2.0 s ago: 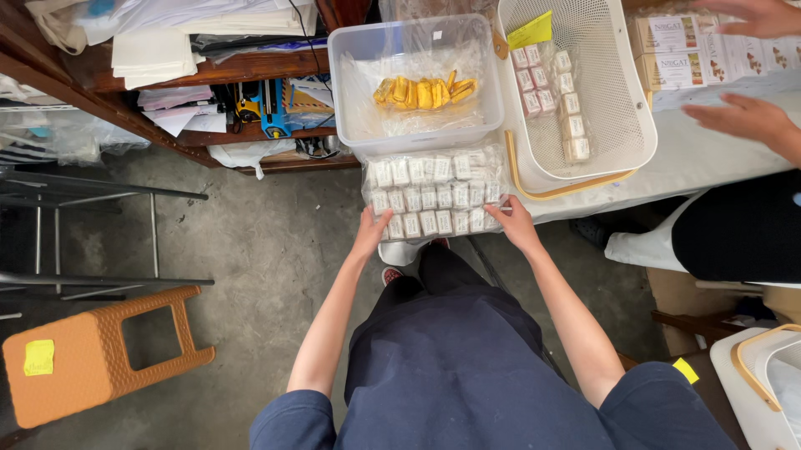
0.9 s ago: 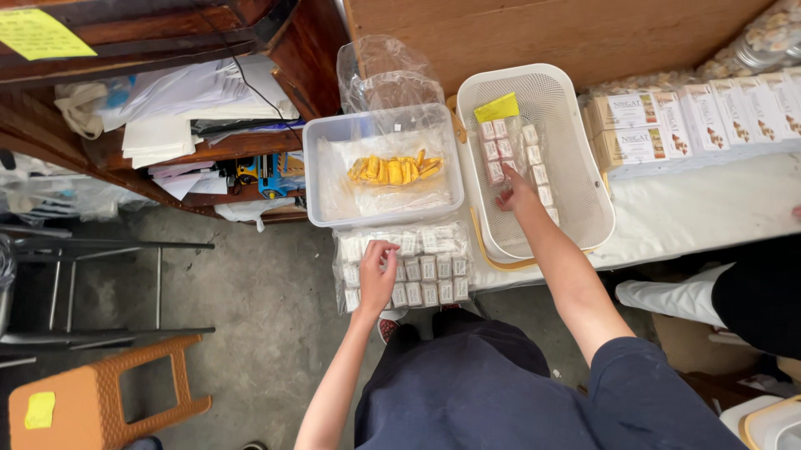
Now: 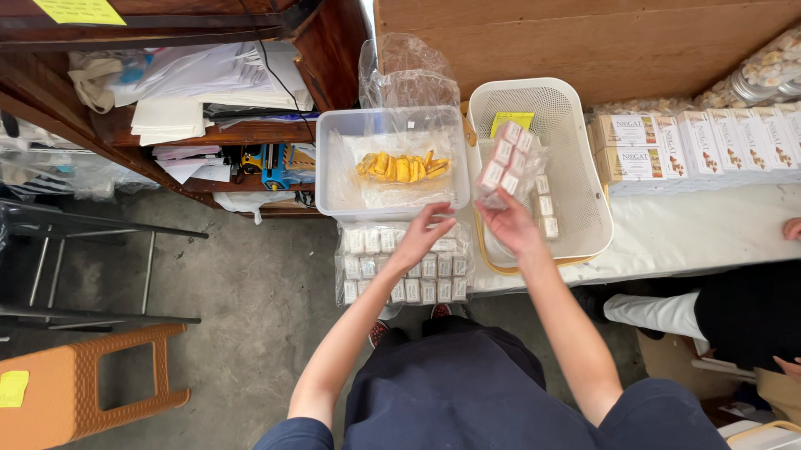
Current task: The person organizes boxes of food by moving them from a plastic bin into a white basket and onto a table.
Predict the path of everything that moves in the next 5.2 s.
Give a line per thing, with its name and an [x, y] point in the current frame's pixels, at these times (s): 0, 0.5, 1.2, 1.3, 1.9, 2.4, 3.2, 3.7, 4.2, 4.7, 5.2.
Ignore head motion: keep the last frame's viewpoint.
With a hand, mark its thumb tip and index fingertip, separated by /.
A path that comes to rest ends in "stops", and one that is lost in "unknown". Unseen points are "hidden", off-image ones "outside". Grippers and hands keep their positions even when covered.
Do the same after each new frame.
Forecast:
small clear bag of pink nougat boxes: [508, 162] [421, 194] [348, 261] [361, 273] [373, 286] [412, 272] [561, 125] [544, 136] [551, 154] [473, 199] [396, 257]
large clear bag of white nougat boxes: [405, 264] [405, 264] [414, 268] [417, 267] [409, 268] [454, 264] [535, 171] [528, 179] [514, 191] stops
left hand: [456, 222]/[452, 203] [414, 217]/[402, 201] [327, 271]/[322, 249] [336, 274]/[338, 258] [352, 282]/[356, 270] [394, 260]/[398, 241] [569, 104]/[549, 102] [548, 116]/[525, 116] [540, 132]/[531, 137] [436, 198]/[442, 199] [383, 262]/[362, 252]
right hand: [501, 181]/[494, 189] [396, 243]/[410, 213] [448, 276]/[485, 259] [444, 277]/[483, 263] [455, 280]/[463, 271] [502, 281]/[509, 270] [537, 206]/[535, 215] [506, 222]/[501, 239] [555, 223]/[557, 227] [507, 215]/[493, 203] [423, 284]/[420, 252]

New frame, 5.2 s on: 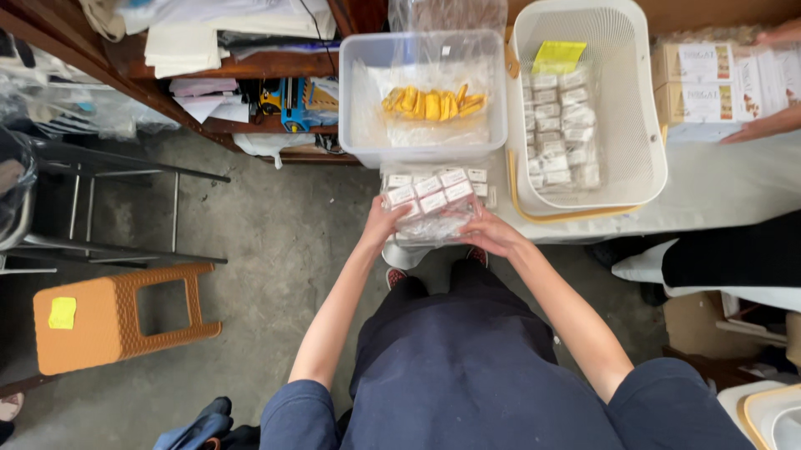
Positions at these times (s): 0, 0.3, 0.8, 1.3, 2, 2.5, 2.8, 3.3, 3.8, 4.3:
left hand: [413, 206]/[390, 195] [421, 199]/[397, 182] [437, 211]/[444, 200] [425, 231]/[425, 231] [432, 234]/[412, 235] [423, 228]/[426, 222] [410, 244]/[406, 243] [448, 252]/[435, 234] [420, 212]/[417, 214] [427, 212]/[414, 219]
right hand: [455, 230]/[453, 197] [463, 195]/[470, 188] [459, 221]/[487, 183] [480, 209]/[478, 197] [469, 223]/[484, 188] [466, 225]/[461, 231] [477, 212]/[473, 216] [482, 205]/[469, 210] [476, 235]/[488, 213] [429, 238]/[416, 226]

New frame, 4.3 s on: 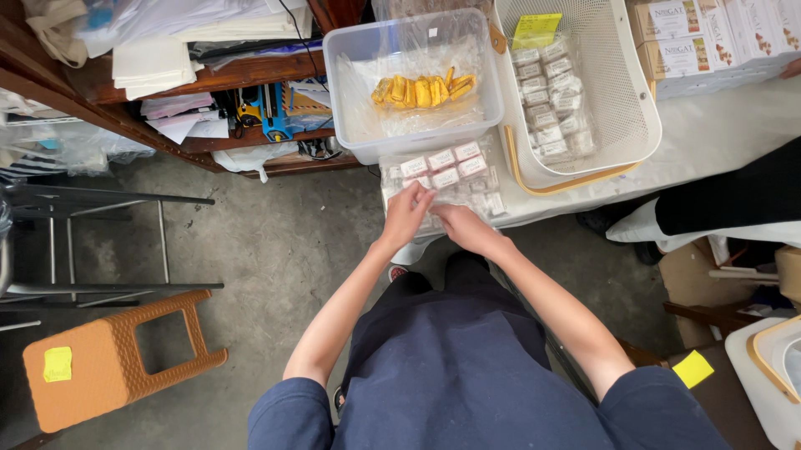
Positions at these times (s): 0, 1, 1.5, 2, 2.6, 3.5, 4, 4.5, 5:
small pink-and-white nougat box: hidden hidden hidden hidden [484, 201] [502, 191] [665, 136] [674, 102] [652, 105]
left hand: [435, 194]/[422, 204] [395, 188]/[408, 165] [447, 210]/[431, 168] [450, 201]/[436, 159] [448, 209]/[457, 183] [499, 202]/[490, 180] [653, 157]/[636, 115] [680, 127]/[654, 105] [657, 127]/[630, 110]
right hand: [439, 220]/[424, 211] [415, 191]/[414, 169] [432, 197]/[427, 169] [448, 196]/[440, 175] [489, 218]/[495, 192] [508, 194]/[505, 183] [677, 144]/[685, 125] [693, 106]/[696, 98] [674, 108]/[671, 98]

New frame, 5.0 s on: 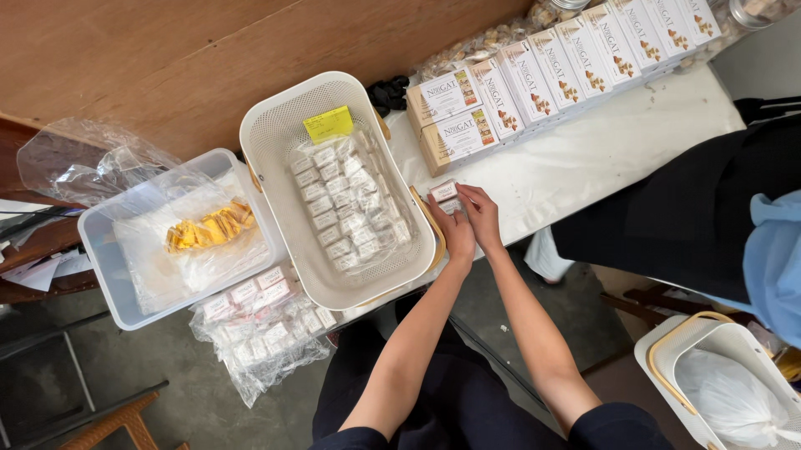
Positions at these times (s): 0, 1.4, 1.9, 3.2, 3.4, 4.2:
small clear bag of pink nougat boxes: [250, 306] [240, 315] [233, 318] [240, 307] stops
small pink-and-white nougat box: hidden hidden [237, 357] [229, 381] [237, 361] [474, 247]
left hand: [456, 212]/[429, 197] [247, 382]/[238, 381] [220, 383]/[215, 382] [214, 401]/[203, 380] [214, 390]/[198, 368] [483, 298]/[455, 254]
right hand: [461, 194]/[456, 184] [247, 397]/[251, 387] [242, 364]/[251, 360] [222, 375]/[220, 369] [248, 373]/[258, 345] [483, 257]/[489, 242]

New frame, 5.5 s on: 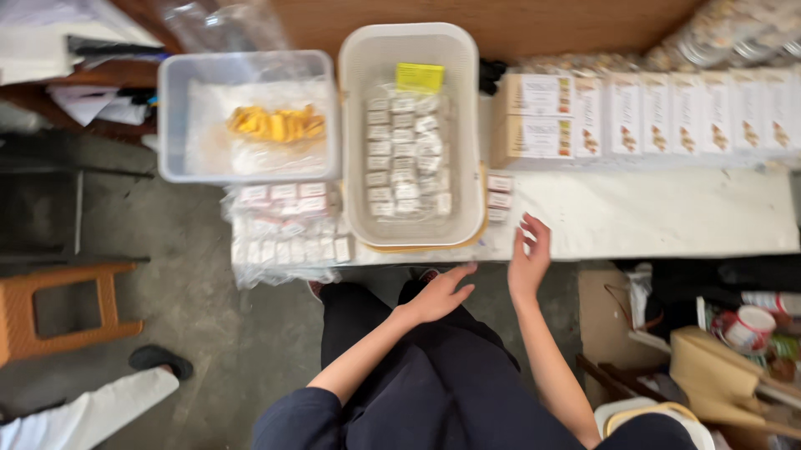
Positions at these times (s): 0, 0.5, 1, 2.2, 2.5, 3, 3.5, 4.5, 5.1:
small pink-and-white nougat box: hidden hidden hidden [263, 268] [382, 268] [519, 229] [506, 212] [463, 221] hidden
left hand: [473, 285]/[478, 267] [269, 278]/[272, 262] [261, 277]/[260, 265] [260, 287]/[266, 252] [375, 297]/[376, 255] [511, 264]/[504, 226] [506, 247]/[491, 210] [256, 249]/[266, 234] [241, 220]/[255, 228]
right hand: [520, 232]/[527, 216] [274, 293]/[272, 287] [268, 251]/[279, 229] [293, 276]/[308, 257] [403, 279]/[420, 268] [525, 241]/[535, 232] [509, 226]/[518, 215] [332, 271]/[328, 265] [283, 228]/[293, 233]

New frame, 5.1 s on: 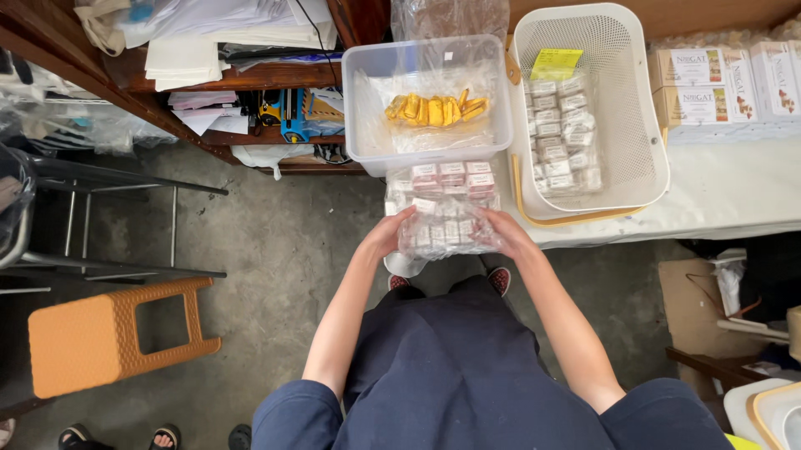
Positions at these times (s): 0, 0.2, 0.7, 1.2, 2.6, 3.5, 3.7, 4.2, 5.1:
small clear bag of pink nougat boxes: [451, 196] [451, 201] [450, 195] [451, 196] [434, 200] stops
left hand: [415, 205]/[411, 217] [410, 209]/[410, 206] [418, 184]/[405, 197] [422, 192]/[410, 194] [407, 191]/[403, 200] [409, 185]/[405, 185] [415, 192]/[412, 197] [423, 182]/[416, 192] [422, 202]/[419, 193]
right hand: [472, 206]/[472, 213] [482, 200]/[479, 198] [481, 187]/[480, 190] [479, 197]/[484, 192] [460, 200]/[463, 195] [455, 192]/[457, 195] [456, 191]/[446, 199] [444, 198]/[445, 200] [455, 195]/[448, 198]

